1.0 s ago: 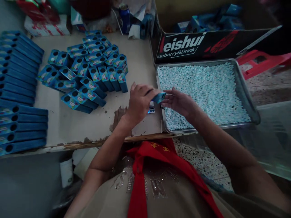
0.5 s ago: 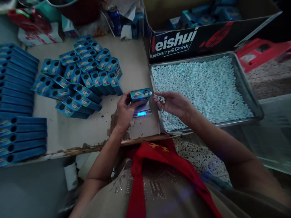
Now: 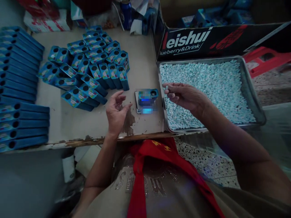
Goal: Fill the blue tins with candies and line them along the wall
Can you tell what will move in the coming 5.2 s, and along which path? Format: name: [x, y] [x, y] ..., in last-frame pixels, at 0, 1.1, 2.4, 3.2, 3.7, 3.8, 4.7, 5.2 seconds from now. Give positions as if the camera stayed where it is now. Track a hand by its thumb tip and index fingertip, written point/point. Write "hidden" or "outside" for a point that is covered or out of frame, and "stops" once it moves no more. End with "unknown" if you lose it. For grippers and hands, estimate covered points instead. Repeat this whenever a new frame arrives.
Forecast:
blue candy tin: [148, 97] [148, 97] [148, 97] [147, 97] [80, 72] [24, 63] [36, 110] [30, 102]
blue candy tin: [94, 86] [94, 86] [94, 86] [94, 86] [94, 86] [94, 86] [94, 108] [145, 91]
left hand: [132, 103]/[123, 92] [119, 113]/[111, 103] [126, 111]/[121, 102] [147, 100]/[143, 88] [86, 76]/[70, 58] [32, 69]/[12, 50] [35, 106]/[42, 100] [33, 101]/[34, 95]
right hand: [164, 88]/[163, 87] [154, 94]/[154, 90] [184, 97]/[185, 94] [144, 91]/[149, 90] unknown

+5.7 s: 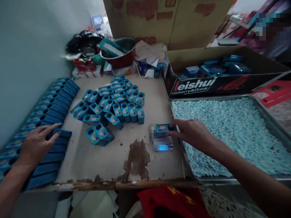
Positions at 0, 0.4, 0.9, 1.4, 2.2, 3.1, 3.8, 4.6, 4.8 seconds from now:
left hand: [63, 132]/[70, 128] [62, 132]/[67, 130] [68, 130]/[68, 122] [101, 149]/[103, 137] [147, 146]/[144, 132] [146, 145]/[144, 132] [159, 137]/[155, 121] [156, 139]/[149, 126] [156, 139]/[148, 127]
right hand: [168, 129]/[172, 129] [193, 134]/[192, 125] [201, 125]/[205, 126] [206, 133]/[212, 132] [174, 126]/[177, 124] [200, 122]/[203, 121] [183, 126]/[177, 125] [195, 126]/[190, 122] [200, 141]/[195, 134]

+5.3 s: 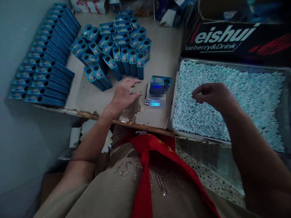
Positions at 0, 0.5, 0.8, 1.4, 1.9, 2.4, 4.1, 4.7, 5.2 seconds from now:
blue candy tin: [160, 85] [160, 85] [160, 85] [160, 85] [160, 85] [160, 85] [40, 38] [63, 67] [63, 64]
blue candy tin: [101, 75] [101, 75] [101, 75] [101, 75] [101, 75] [101, 75] [101, 75] [99, 80] [149, 84]
left hand: [141, 95]/[140, 83] [133, 92]/[134, 83] [133, 90]/[132, 82] [140, 90]/[140, 80] [144, 86]/[142, 77] [152, 88]/[150, 76] [45, 30]/[44, 36] [68, 67]/[68, 60] [62, 59]/[65, 58]
right hand: [194, 98]/[192, 96] [172, 81]/[164, 81] [168, 83]/[162, 81] [167, 82]/[165, 77] [184, 107]/[183, 102] [190, 101]/[188, 99] unknown

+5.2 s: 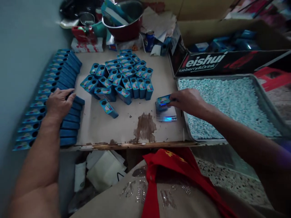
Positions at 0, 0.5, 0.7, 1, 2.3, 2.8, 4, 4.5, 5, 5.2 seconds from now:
blue candy tin: [164, 102] [172, 102] stops
right hand: [167, 103]/[170, 105] [199, 114]/[196, 107] [201, 117]/[196, 113] [207, 100]/[208, 101] [183, 96]/[175, 102] [197, 94]/[194, 94] [182, 99]/[180, 99] [179, 98]/[175, 97] [183, 95]/[182, 96] [179, 96]/[176, 97]

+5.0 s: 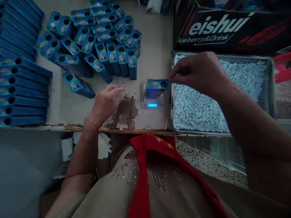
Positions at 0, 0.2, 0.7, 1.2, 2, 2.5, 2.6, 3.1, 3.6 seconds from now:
blue candy tin: [157, 87] [157, 87] [157, 87] [157, 87] [157, 87] [157, 87] [157, 89] outside [33, 67]
blue candy tin: [78, 85] [78, 85] [78, 85] [78, 85] [78, 85] [78, 85] [78, 85] [78, 85] [79, 93]
left hand: [122, 98]/[125, 90] [123, 97]/[127, 90] [124, 97]/[129, 90] [125, 98]/[128, 92] [135, 95]/[138, 80] [146, 93]/[148, 76] [156, 92]/[157, 79] [10, 25]/outside [35, 61]/[32, 55]
right hand: [169, 80]/[168, 80] [164, 80]/[162, 80] [167, 85]/[163, 82] [184, 103]/[181, 103] [176, 83]/[177, 83] [163, 72]/[164, 75] [169, 69]/[170, 74] [132, 95]/[129, 95] [86, 88]/[87, 94]

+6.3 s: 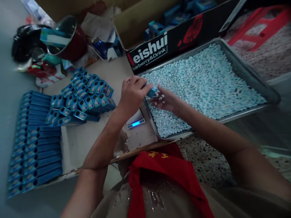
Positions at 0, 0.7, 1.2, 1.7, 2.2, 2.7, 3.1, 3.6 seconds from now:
blue candy tin: [151, 91] [133, 99] [129, 115] [129, 115] [129, 115] [129, 115] [141, 105] [134, 105]
left hand: [144, 90]/[152, 88] [134, 102]/[126, 96] [123, 123]/[111, 114] [104, 135]/[88, 131] [111, 130]/[100, 124] [130, 120]/[119, 112] [143, 107]/[150, 104] [135, 109]/[130, 103]
right hand: [155, 84]/[152, 95] [154, 90]/[153, 92] [156, 93]/[158, 94] [164, 103]/[161, 101] [135, 103]/[134, 107] [158, 101]/[155, 97] [154, 96]/[149, 101] [154, 101]/[152, 99]

